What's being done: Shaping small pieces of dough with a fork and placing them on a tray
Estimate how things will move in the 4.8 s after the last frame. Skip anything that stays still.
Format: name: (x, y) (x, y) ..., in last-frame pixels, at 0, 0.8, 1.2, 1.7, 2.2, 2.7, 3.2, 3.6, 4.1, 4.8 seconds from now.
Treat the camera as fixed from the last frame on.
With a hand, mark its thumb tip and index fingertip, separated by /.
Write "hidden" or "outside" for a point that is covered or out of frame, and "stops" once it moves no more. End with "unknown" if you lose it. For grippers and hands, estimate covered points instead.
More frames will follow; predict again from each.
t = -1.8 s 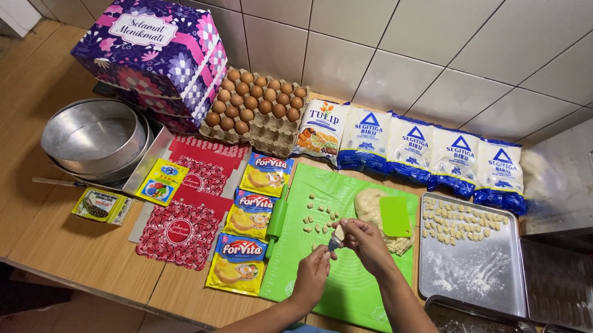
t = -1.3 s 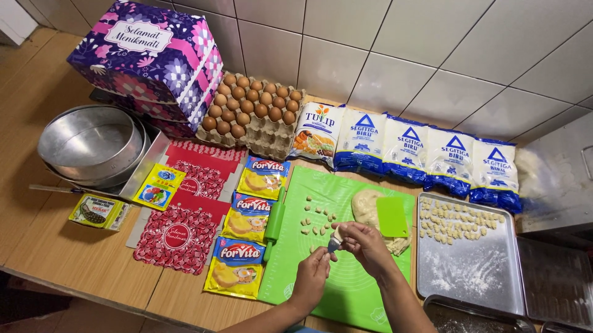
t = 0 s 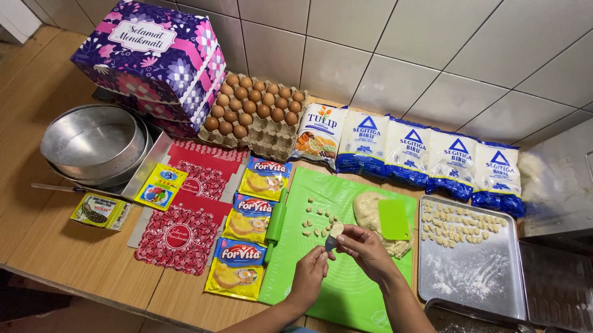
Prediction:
right hand: (340, 240)/(337, 233) (341, 226)/(331, 229) (344, 222)/(331, 222) (336, 233)/(329, 228) (339, 231)/(331, 227) (342, 223)/(330, 225) (345, 224)/(333, 224) (336, 230)/(328, 228) (333, 232)/(326, 228) (347, 223)/(332, 222)

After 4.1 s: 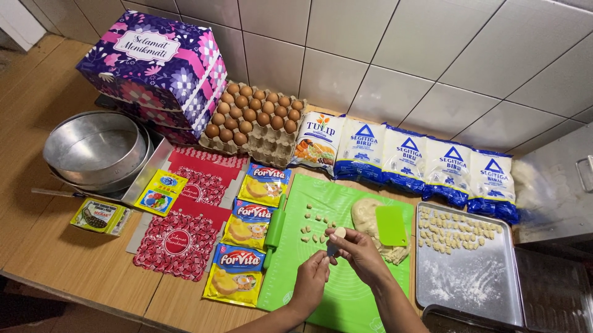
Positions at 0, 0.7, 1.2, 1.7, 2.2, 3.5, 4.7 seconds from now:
right hand: (332, 237)/(325, 233) (346, 227)/(330, 227) (343, 222)/(326, 229) (338, 228)/(335, 235) (347, 222)/(341, 231) (341, 233)/(338, 211) (336, 229)/(334, 212)

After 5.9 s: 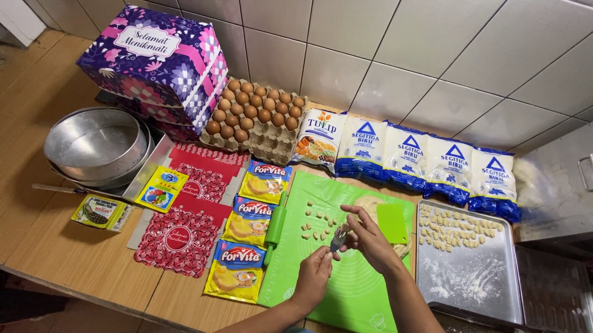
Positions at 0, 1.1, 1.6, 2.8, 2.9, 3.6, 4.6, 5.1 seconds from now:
metal fork: (336, 242) (338, 243) (339, 245) (343, 245) (343, 246) (341, 244) (427, 261) (472, 256)
small dough piece: (346, 228) (350, 226) (352, 228) (356, 229) (355, 230) (365, 229) (443, 264) (486, 257)
left hand: (331, 254)/(338, 262) (333, 255)/(339, 263) (334, 256)/(340, 265) (336, 258)/(343, 265) (337, 258)/(343, 265) (334, 255)/(341, 263) (418, 269)/(422, 278) (461, 261)/(464, 271)
right hand: (346, 221)/(339, 209) (349, 218)/(340, 211) (345, 228)/(341, 210) (357, 224)/(353, 208) (358, 224)/(353, 209) (371, 230)/(369, 213) (440, 270)/(439, 259) (484, 263)/(486, 256)

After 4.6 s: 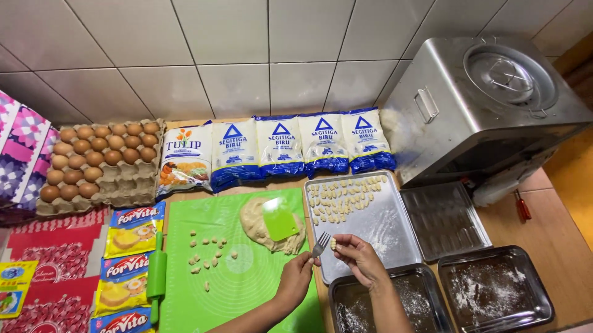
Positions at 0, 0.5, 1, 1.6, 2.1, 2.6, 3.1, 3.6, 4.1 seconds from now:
metal fork: (319, 248) (362, 222) (373, 203) (376, 201) (374, 200) (374, 199) (375, 200) (364, 208) (324, 224)
small dough piece: (334, 244) (378, 217) (390, 195) (389, 193) (392, 191) (390, 187) (392, 192) (389, 186) (389, 186)
left hand: (312, 260)/(319, 267) (355, 231)/(360, 240) (365, 210)/(370, 218) (369, 209)/(374, 215) (368, 207)/(373, 214) (367, 207)/(373, 214) (368, 207)/(375, 214) (358, 216)/(363, 222) (320, 235)/(325, 240)
right hand: (337, 249)/(335, 239) (381, 221)/(382, 214) (388, 197)/(390, 193) (388, 196)/(390, 193) (393, 198)/(391, 190) (387, 196)/(390, 184) (396, 202)/(394, 192) (374, 198)/(370, 194) (327, 220)/(327, 210)

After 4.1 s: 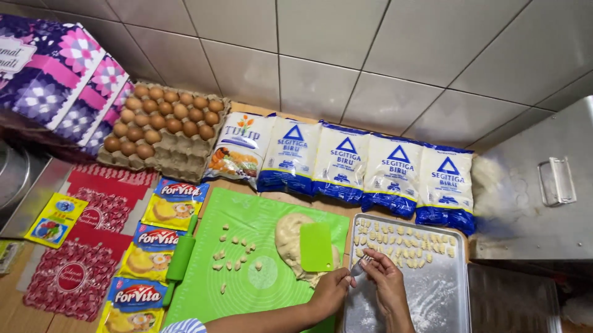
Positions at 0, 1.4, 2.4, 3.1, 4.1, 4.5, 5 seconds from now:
metal fork: (358, 268) (242, 278) (220, 278) (215, 282) (217, 287) (219, 283) (219, 279)
small dough piece: (258, 265) (259, 267) (219, 269) (207, 274) (206, 279) (205, 273) (208, 268)
left hand: (349, 279)/(353, 287) (235, 291)/(243, 296) (212, 290)/(220, 295) (206, 297)/(216, 301) (210, 300)/(219, 305) (212, 295)/(222, 301) (212, 291)/(221, 296)
right hand: (362, 264)/(365, 251) (269, 268)/(266, 260) (234, 263)/(235, 250) (231, 264)/(234, 253) (224, 266)/(222, 263) (219, 270)/(221, 257) (222, 266)/(224, 256)

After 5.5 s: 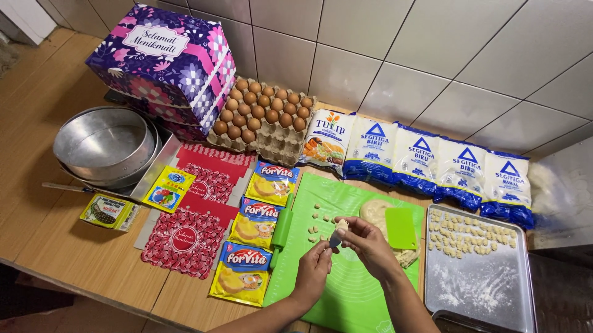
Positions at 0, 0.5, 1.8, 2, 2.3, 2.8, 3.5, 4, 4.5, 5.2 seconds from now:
right hand: (340, 230)/(336, 220) (338, 231)/(336, 219) (341, 228)/(337, 223) (339, 230)/(336, 223) (341, 229)/(337, 222) (341, 236)/(336, 217) (349, 223)/(338, 224) (340, 230)/(333, 221) (343, 236)/(339, 232) (345, 227)/(339, 227)

